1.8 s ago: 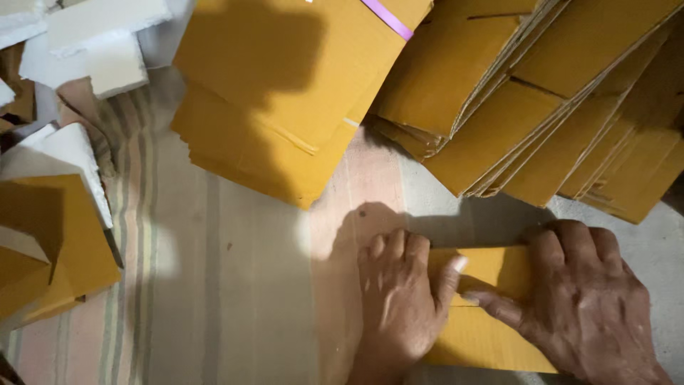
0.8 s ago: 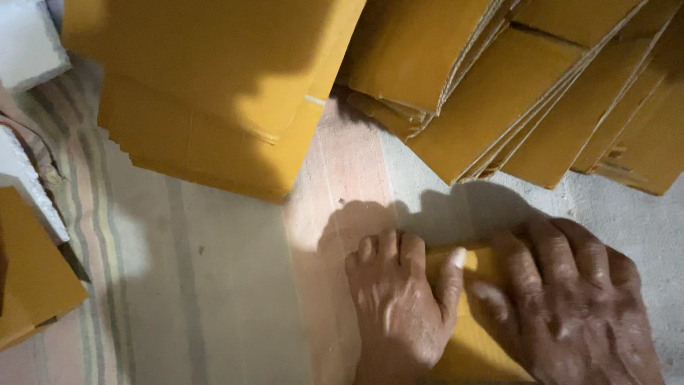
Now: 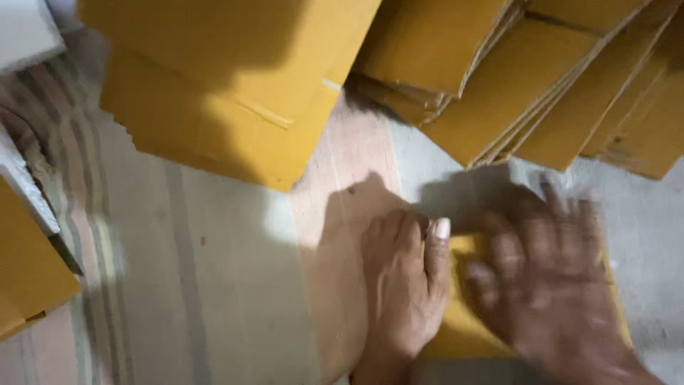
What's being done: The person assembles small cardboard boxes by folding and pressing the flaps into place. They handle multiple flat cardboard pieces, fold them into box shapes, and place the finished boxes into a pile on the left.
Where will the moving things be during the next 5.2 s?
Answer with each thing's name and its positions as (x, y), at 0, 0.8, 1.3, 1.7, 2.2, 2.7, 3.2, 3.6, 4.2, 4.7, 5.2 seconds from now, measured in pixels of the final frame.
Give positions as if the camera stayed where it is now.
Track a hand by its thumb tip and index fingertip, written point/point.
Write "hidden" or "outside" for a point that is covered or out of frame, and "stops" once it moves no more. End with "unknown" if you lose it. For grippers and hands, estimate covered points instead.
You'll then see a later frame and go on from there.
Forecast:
small yellow-brown cardboard box: (497, 294) (514, 293) (510, 294) (515, 296) (514, 300) (519, 309) (538, 317) (536, 313) (536, 315) (543, 316) (543, 312)
left hand: (442, 225)/(430, 235) (513, 265)/(470, 210) (489, 254)/(452, 214) (476, 253)/(440, 207) (478, 252)/(453, 245) (495, 265)/(472, 239) (512, 274)/(477, 236) (498, 264)/(466, 259) (495, 260)/(470, 259) (502, 263)/(469, 236) (519, 275)/(487, 222)
right hand: (476, 271)/(497, 215) (514, 233)/(528, 219) (502, 255)/(527, 208) (541, 248)/(548, 217) (507, 271)/(520, 222) (513, 262)/(545, 247) (526, 268)/(570, 235) (552, 249)/(575, 228) (560, 262)/(570, 240) (544, 268)/(591, 212) (532, 276)/(558, 221)

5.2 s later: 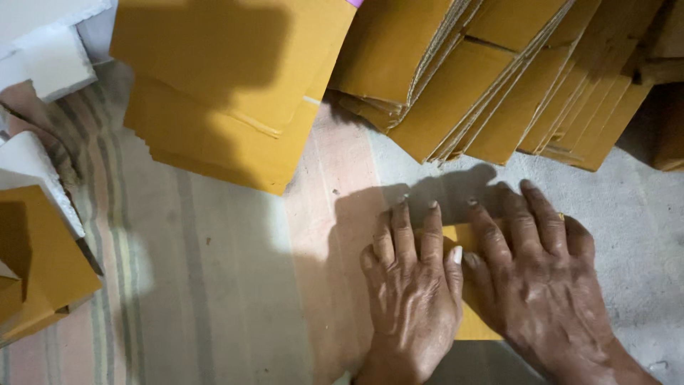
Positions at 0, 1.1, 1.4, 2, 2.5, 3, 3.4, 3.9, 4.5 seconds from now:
small yellow-brown cardboard box: (478, 279) (472, 283) (474, 284) (473, 285) (473, 287) (470, 287) (467, 286) (464, 298) (466, 288)
left hand: (458, 248)/(432, 206) (435, 245)/(425, 238) (455, 259)/(442, 241) (451, 251)/(435, 247) (453, 254)/(427, 214) (440, 303)/(417, 253) (458, 311)/(433, 263) (478, 359)/(443, 288) (443, 332)/(398, 244)
right hand: (471, 250)/(491, 203) (467, 252)/(473, 229) (457, 250)/(469, 222) (469, 245)/(481, 221) (476, 256)/(483, 216) (488, 282)/(506, 225) (477, 287)/(496, 232) (474, 370)/(489, 284) (486, 352)/(515, 248)

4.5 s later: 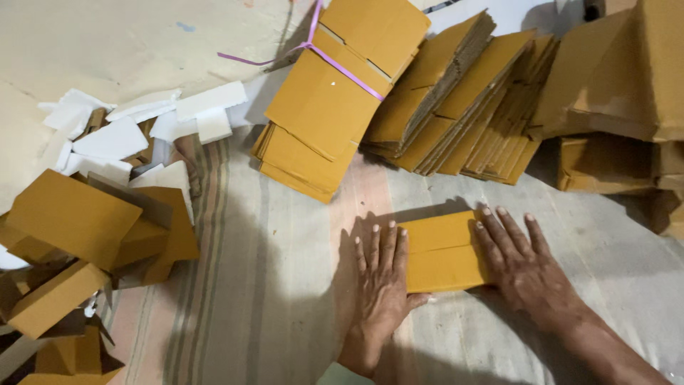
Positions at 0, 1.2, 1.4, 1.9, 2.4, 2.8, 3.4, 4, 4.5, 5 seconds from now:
small yellow-brown cardboard box: (444, 251) (440, 253) (441, 252) (443, 256) (436, 262) (435, 264) (438, 295) (200, 293) outside outside
left hand: (435, 303)/(402, 228) (408, 222)/(395, 223) (417, 225)/(411, 218) (423, 226)/(419, 220) (418, 265)/(384, 233) (434, 299)/(402, 249) (383, 281)/(369, 264) (147, 333)/(168, 294) (252, 252)/(267, 240) (417, 177)/(407, 159)
right hand: (454, 286)/(463, 210) (451, 217)/(467, 200) (422, 219)/(431, 217) (434, 222)/(438, 216) (443, 272)/(476, 214) (452, 294)/(469, 219) (475, 281)/(492, 233) (499, 256)/(478, 243) (479, 256)/(464, 252) (481, 253)/(462, 246)

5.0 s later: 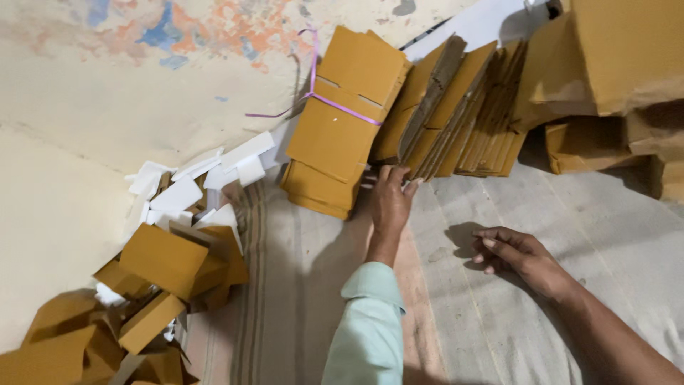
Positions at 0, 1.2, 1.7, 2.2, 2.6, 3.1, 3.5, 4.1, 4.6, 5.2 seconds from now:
small yellow-brown cardboard box: hidden (510, 146) (519, 238) (501, 243) (487, 246) (472, 251) (438, 271) (420, 253) (430, 252) (434, 251)
small cardboard box with open flaps: (167, 260) (167, 260) (167, 260) (220, 305) (198, 330) stops
left hand: (418, 180)/(406, 167) (342, 235)/(345, 227) (377, 296)/(356, 282) (262, 331)/(251, 325) (306, 341)/(298, 338) (351, 262)/(366, 243) (378, 262)/(374, 242) (377, 282)/(346, 253) (394, 276)/(398, 259) (395, 251)/(369, 217)
right hand: (488, 239)/(473, 237) (576, 213)/(541, 202) (583, 258)/(573, 240) unknown

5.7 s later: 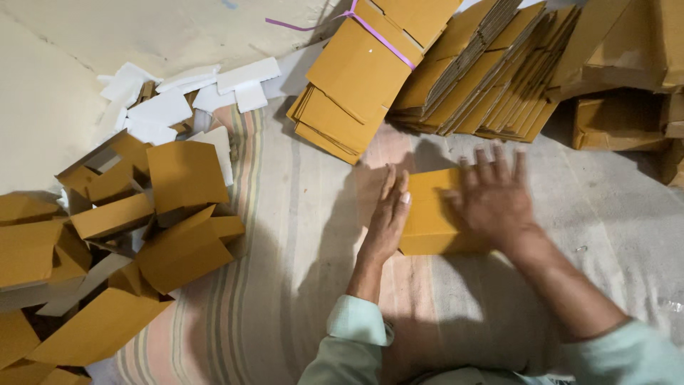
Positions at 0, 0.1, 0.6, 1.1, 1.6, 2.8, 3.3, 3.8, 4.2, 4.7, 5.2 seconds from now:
left hand: (404, 196)/(405, 173) (395, 196)/(396, 172) (395, 200)/(376, 178) (449, 177)/(436, 173) (435, 163)/(427, 183) (429, 162)/(422, 183) (429, 162)/(422, 182) (452, 235)/(438, 184) (440, 234)/(434, 179) (439, 232)/(434, 183) (451, 246)/(435, 195)
right hand: (441, 192)/(456, 156) (416, 207)/(425, 169) (426, 195)/(436, 161) (465, 184)/(478, 162) (447, 167)/(463, 174) (449, 175)/(466, 180) (459, 179)/(478, 167) (451, 228)/(465, 169) (462, 227)/(459, 175) (467, 221)/(454, 185) (462, 236)/(468, 190)

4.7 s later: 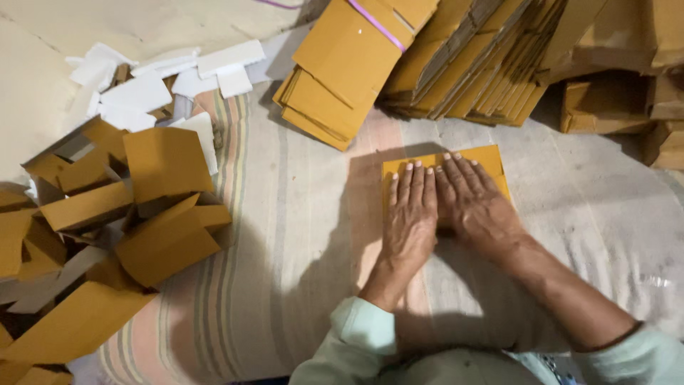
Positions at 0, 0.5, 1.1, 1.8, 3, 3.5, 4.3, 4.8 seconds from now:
small yellow-brown cardboard box: (446, 188) (442, 187) (438, 193) (439, 192) (445, 194) (463, 212) (458, 217) (465, 219)
left hand: (430, 216)/(424, 166) (442, 229)/(426, 178) (407, 185)/(389, 157) (418, 163)/(414, 158) (433, 178)/(405, 157) (456, 200)/(431, 169) (432, 194)/(423, 189) (425, 186)/(415, 185)
right hand: (456, 205)/(445, 168) (454, 219)/(459, 172) (463, 181)/(479, 142) (439, 166)/(444, 153) (444, 173)/(466, 141) (461, 208)/(473, 164) (464, 193)/(475, 172) (484, 196)/(492, 176)

